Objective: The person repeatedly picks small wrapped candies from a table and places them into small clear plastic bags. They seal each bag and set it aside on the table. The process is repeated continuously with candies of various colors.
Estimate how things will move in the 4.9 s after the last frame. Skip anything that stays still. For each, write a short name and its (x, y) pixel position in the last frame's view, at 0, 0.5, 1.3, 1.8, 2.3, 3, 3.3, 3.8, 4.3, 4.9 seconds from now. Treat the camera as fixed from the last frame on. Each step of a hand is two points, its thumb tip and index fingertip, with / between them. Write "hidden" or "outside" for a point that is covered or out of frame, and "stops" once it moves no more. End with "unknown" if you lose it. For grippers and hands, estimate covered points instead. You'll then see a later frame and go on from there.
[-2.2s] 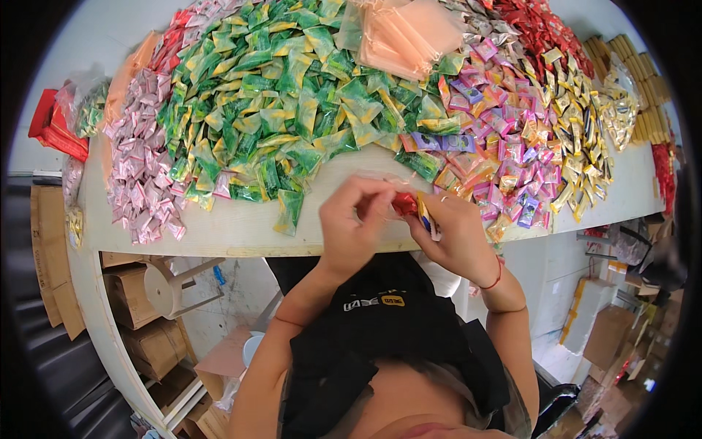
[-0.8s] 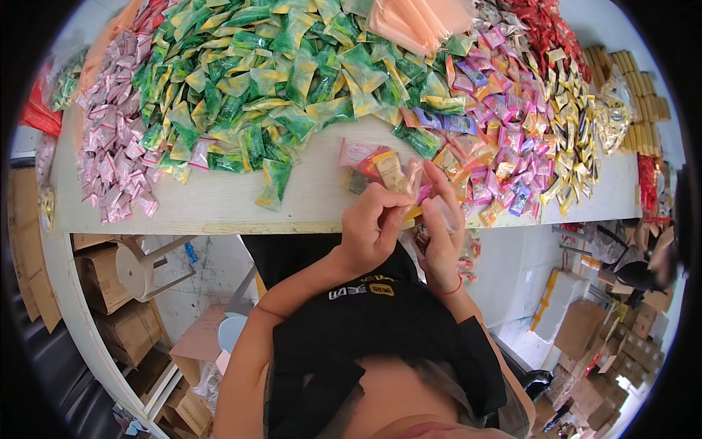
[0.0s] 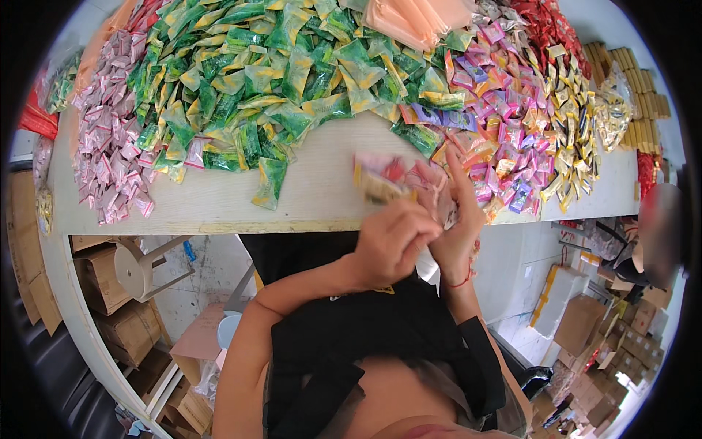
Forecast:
sheer peach drawstring bag: (395, 181) (400, 161) (397, 165) (406, 173) (401, 181) (400, 174) (408, 184) (438, 220) (435, 219) (418, 230)
yellow and navy wrapped candy: (380, 187) (381, 146) (371, 150) (395, 142) hidden hidden hidden hidden hidden hidden
white and brown wrapped candy: (449, 212) (466, 219) (417, 179) (418, 175) (409, 177) (414, 163) (431, 179) (464, 212) hidden hidden
left hand: (428, 224)/(431, 222) (384, 181)/(383, 179) (420, 212)/(420, 208) (425, 227)/(426, 224) (386, 178)/(382, 165) (348, 174)/(341, 182) (326, 161)/(324, 199) (369, 138)/(362, 178) (424, 236)/(437, 209) (391, 226)/(399, 230)
right hand: (427, 193)/(454, 152) (466, 228)/(483, 189) (422, 195)/(439, 199) (411, 193)/(435, 183) (412, 194)/(427, 182) (471, 182)/(467, 185) (495, 185)/(489, 191) (527, 238)/(515, 241) (516, 232)/(505, 233) (415, 241)/(417, 205)

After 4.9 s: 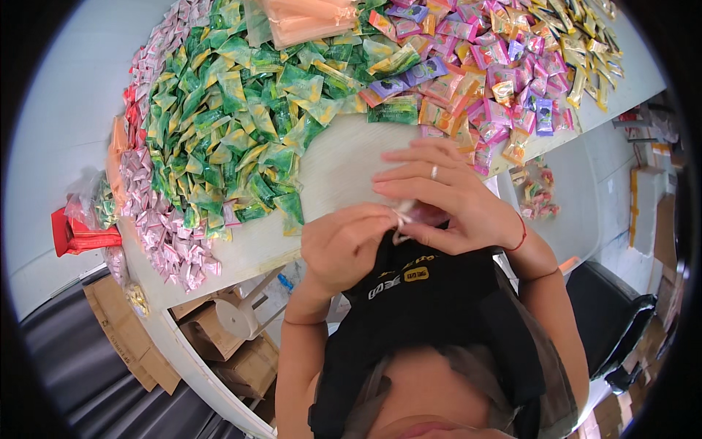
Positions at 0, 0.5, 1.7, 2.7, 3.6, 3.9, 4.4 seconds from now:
sheer peach drawstring bag: (419, 211) (398, 204) (369, 186) (388, 206) (592, 226) hidden hidden
sheer peach drawstring bag: hidden hidden hidden hidden outside outside (227, 215)
left hand: (386, 218)/(386, 223) (377, 221)/(380, 224) (341, 180)/(330, 168) (380, 234)/(374, 225) outside outside (219, 199)/(221, 196)
right hand: (415, 224)/(390, 193) (396, 224)/(382, 209) (391, 181)/(373, 186) (398, 245)/(398, 248) (615, 222)/(623, 209) (499, 285)/(487, 304) (257, 206)/(229, 213)

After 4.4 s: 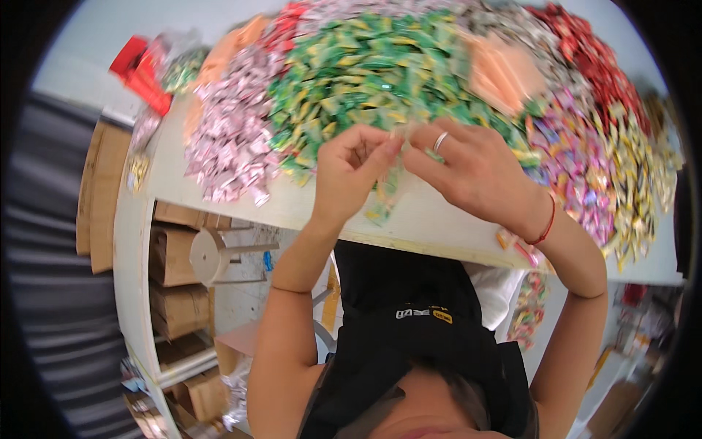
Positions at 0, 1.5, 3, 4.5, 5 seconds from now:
sheer peach drawstring bag: (393, 159) (261, 198) (376, 182) (471, 192) (460, 187)
green and yellow wrapped candy: hidden hidden (408, 137) (465, 184) (444, 180)
pale pink wrapped candy: hidden hidden (432, 170) (487, 229) (478, 217)
red candy with pink edges: hidden hidden (435, 117) hidden (502, 228)
left hand: (388, 144)/(387, 144) (273, 188)/(254, 185) (399, 189)/(363, 154) (473, 223)/(474, 219) (460, 213)/(459, 210)
right hand: (432, 172)/(417, 159) (289, 44)/(306, 42) (418, 145)/(419, 123) (499, 198)/(495, 184) (475, 225)/(478, 201)

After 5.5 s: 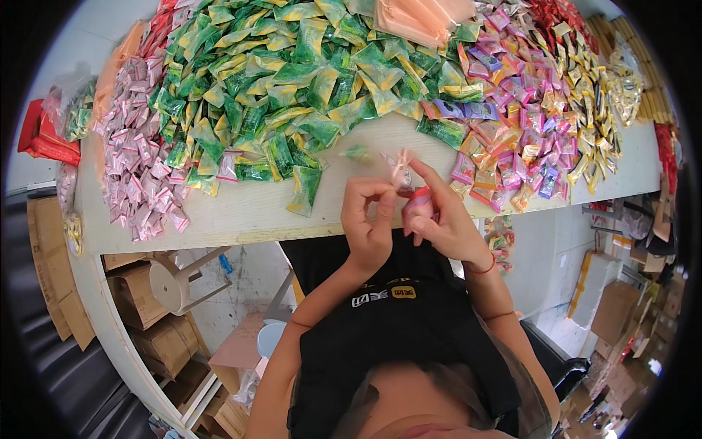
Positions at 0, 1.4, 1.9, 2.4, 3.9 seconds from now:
sheer peach drawstring bag: (378, 162) (378, 145) (376, 129) (393, 152) (386, 124)
pale pink wrapped candy: (399, 171) (391, 147) (372, 115) hidden hidden
red candy with pink edges: (419, 204) (402, 204) (404, 203) hidden (398, 117)
left hand: (392, 195)/(389, 192) (380, 152)/(379, 151) (361, 141)/(358, 142) (382, 155)/(382, 153) (351, 124)/(350, 124)
right hand: (410, 202)/(408, 166) (394, 164)/(396, 154) (406, 217)/(410, 189) (399, 175)/(401, 152) (509, 7)/(510, 4)

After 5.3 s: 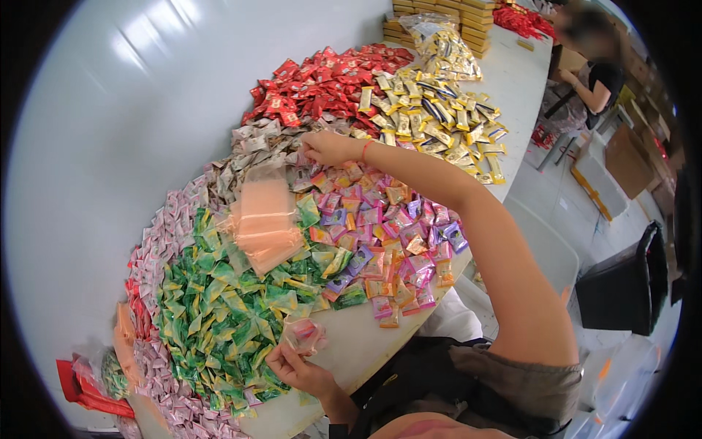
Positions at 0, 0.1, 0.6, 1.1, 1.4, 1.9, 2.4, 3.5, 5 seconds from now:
sheer peach drawstring bag: (304, 336) (303, 336) (304, 336) (307, 337) (312, 331) (316, 364) (322, 354) (331, 360) (347, 340)
red candy with pink edges: (306, 333) (304, 331) (305, 332) (307, 334) (313, 328) (319, 363) (323, 354) hidden hidden
red wrapped candy: hidden hidden hidden hidden hidden hidden hidden (365, 350) (329, 333)
yellow and navy wrapped candy: hidden hidden hidden hidden (368, 76) (357, 87) (347, 104) (394, 340) (368, 310)
left hand: (281, 349)/(287, 349) (281, 349)/(287, 349) (281, 350)/(284, 349) (283, 349)/(287, 348) (292, 343)/(293, 342) (290, 372)/(292, 369) (301, 354)/(299, 351) (324, 355)/(321, 353) (386, 352)/(358, 358)
right hand: (309, 156)/(308, 151) (314, 151)/(312, 145) (351, 93)/(359, 101) (357, 98)/(366, 93) (352, 82)/(354, 87) (343, 87)/(330, 90) (334, 112)/(338, 110) (371, 350)/(358, 343) (349, 323)/(365, 319)

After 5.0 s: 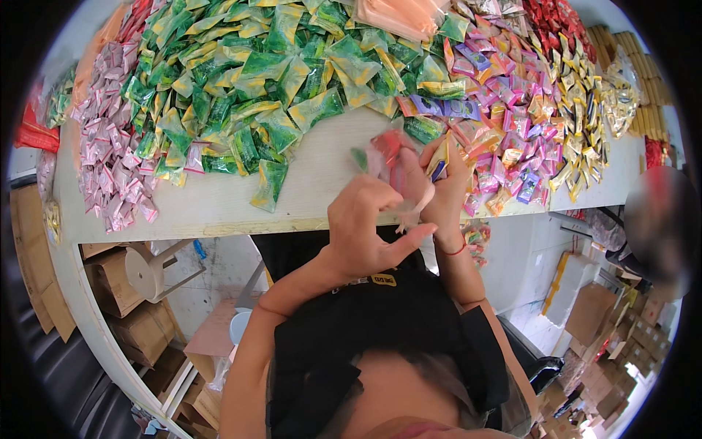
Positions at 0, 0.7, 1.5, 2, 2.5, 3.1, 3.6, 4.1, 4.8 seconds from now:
sheer peach drawstring bag: (393, 170) (396, 157) (384, 177) (405, 153) (382, 156) (400, 160) (351, 140) (408, 172) (402, 127)
green and yellow wrapped candy: (360, 159) (363, 149) (346, 183) hidden hidden (373, 182) (307, 160) hidden hidden
red wrapped candy: (387, 145) (394, 138) (375, 162) (368, 156) (360, 151) (384, 150) (329, 127) (349, 120) (378, 111)
yellow and navy wrapped candy: (439, 161) (425, 216) (433, 217) hidden hidden hidden hidden hidden hidden
white and brown wrapped candy: hidden hidden hidden (450, 166) (442, 184) (463, 170) (408, 154) (416, 171) (414, 133)
bright pink wrapped candy: hidden (448, 231) (435, 193) (423, 160) (425, 145) (450, 149) hidden hidden hidden
left hand: (424, 222)/(401, 203) (410, 197)/(413, 194) (413, 206)/(411, 204) (403, 170)/(399, 164) (427, 178)/(422, 170) (439, 196)/(436, 192) (382, 154)/(376, 147) (389, 152)/(387, 145) (419, 175)/(416, 168)
right hand: (405, 155)/(425, 167) (428, 233)/(435, 205) (438, 196)/(433, 184) (432, 130)/(446, 129) (449, 144)/(441, 123) (502, 141)/(476, 120) (411, 164)/(408, 122) (415, 186)/(426, 148) (441, 152)/(446, 139)

